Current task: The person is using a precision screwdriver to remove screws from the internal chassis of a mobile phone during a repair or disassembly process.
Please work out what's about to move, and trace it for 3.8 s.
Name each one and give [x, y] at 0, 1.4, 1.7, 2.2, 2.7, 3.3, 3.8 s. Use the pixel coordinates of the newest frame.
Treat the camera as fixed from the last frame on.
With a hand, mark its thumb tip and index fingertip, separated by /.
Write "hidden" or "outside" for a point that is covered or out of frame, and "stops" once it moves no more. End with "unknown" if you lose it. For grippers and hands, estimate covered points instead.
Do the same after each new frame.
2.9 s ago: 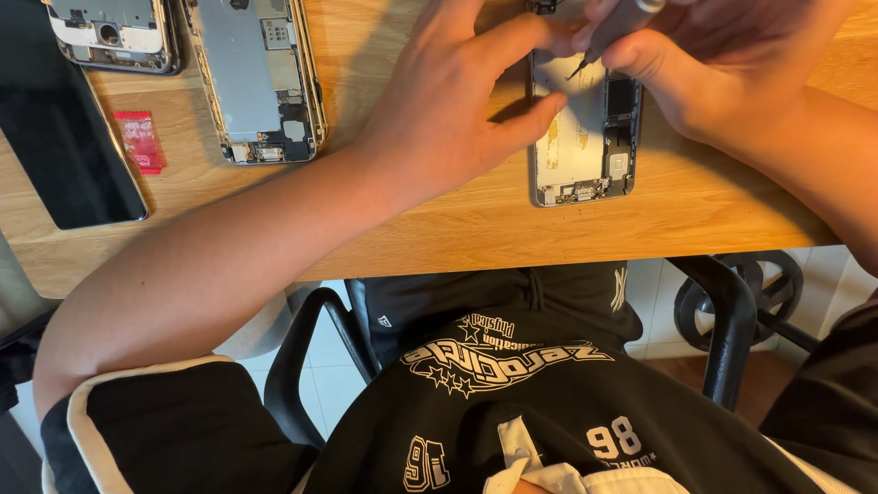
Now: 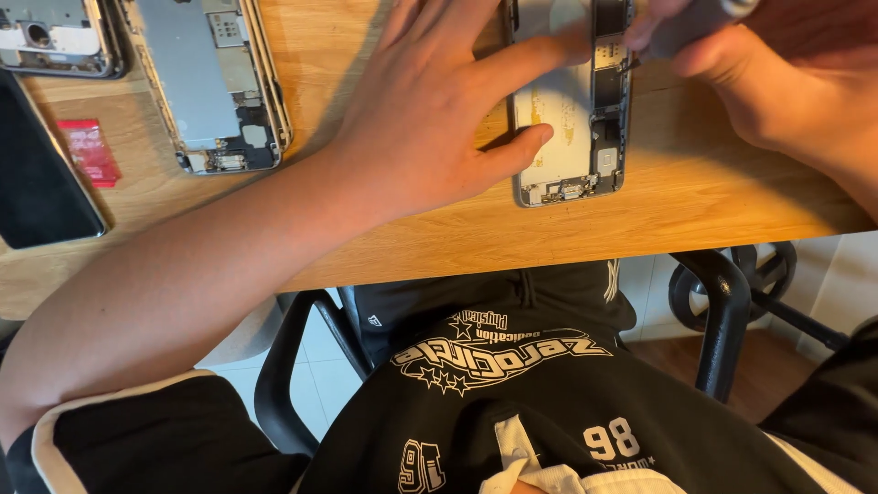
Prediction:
gray precision screwdriver: [690, 26] [705, 18] [704, 16] [712, 84] [701, 85] [690, 129] [704, 124]
left hand: [550, 130]/[581, 47] [547, 131]/[589, 84] stops
right hand: [675, 28]/[651, 45] [653, 47]/[682, 31] [657, 55]/outside [674, 120]/[779, 65] [659, 127]/[755, 70] [741, 171]/[691, 104] [748, 168]/[682, 108]

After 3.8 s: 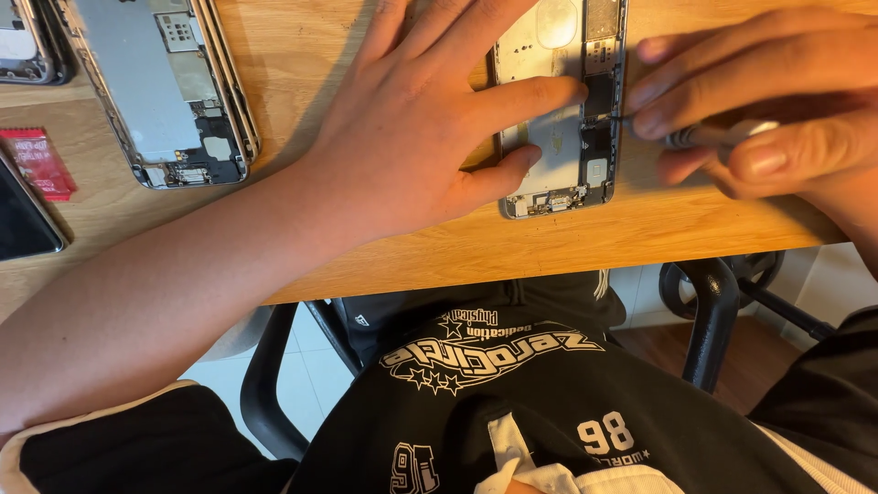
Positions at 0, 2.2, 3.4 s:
gray precision screwdriver: [693, 134] outside [626, 4]
left hand: [535, 151]/[570, 91] [531, 85]/[524, 63] [534, 90]/[526, 82]
right hand: [737, 182]/[670, 118] outside [592, 22]/[627, 16]

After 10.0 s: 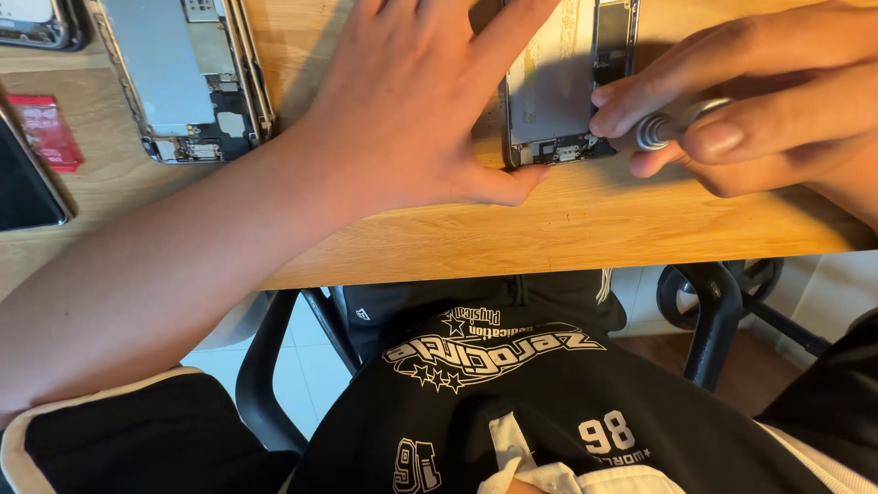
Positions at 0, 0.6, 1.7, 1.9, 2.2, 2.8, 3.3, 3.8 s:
gray precision screwdriver: [661, 130] [653, 137] [719, 117] [712, 122] [708, 119] [656, 142] [654, 140] [656, 151]
left hand: [544, 174]/outside [543, 173]/outside [584, 148]/[585, 124] [583, 143]/[585, 125] [579, 140]/[589, 125] [545, 150]/[556, 102] [543, 141]/[554, 79] [539, 145]/[558, 68]
right hand: [649, 140]/[697, 136] [661, 151]/[683, 155] [680, 145]/[650, 107] [822, 116]/[650, 118] [828, 118]/[645, 124] [703, 185]/[667, 158] [688, 172]/[691, 155] [710, 203]/[678, 179]

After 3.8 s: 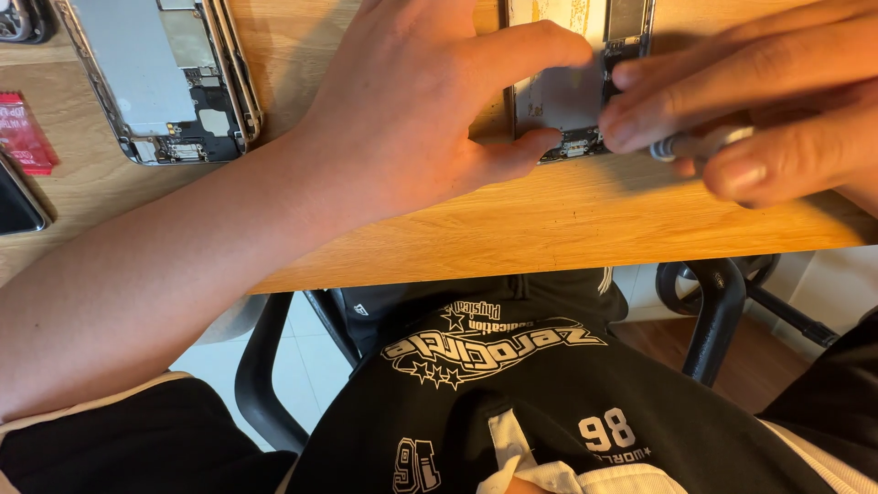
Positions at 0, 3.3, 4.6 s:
gray precision screwdriver: [679, 145] outside hidden
opened phone chassis with yellow adhesive marks: [578, 47] [595, 79] [595, 79]
left hand: [548, 138]/[570, 55] [566, 62]/[553, 40] [570, 63]/[569, 56]
right hand: [735, 202]/[704, 177] outside unknown

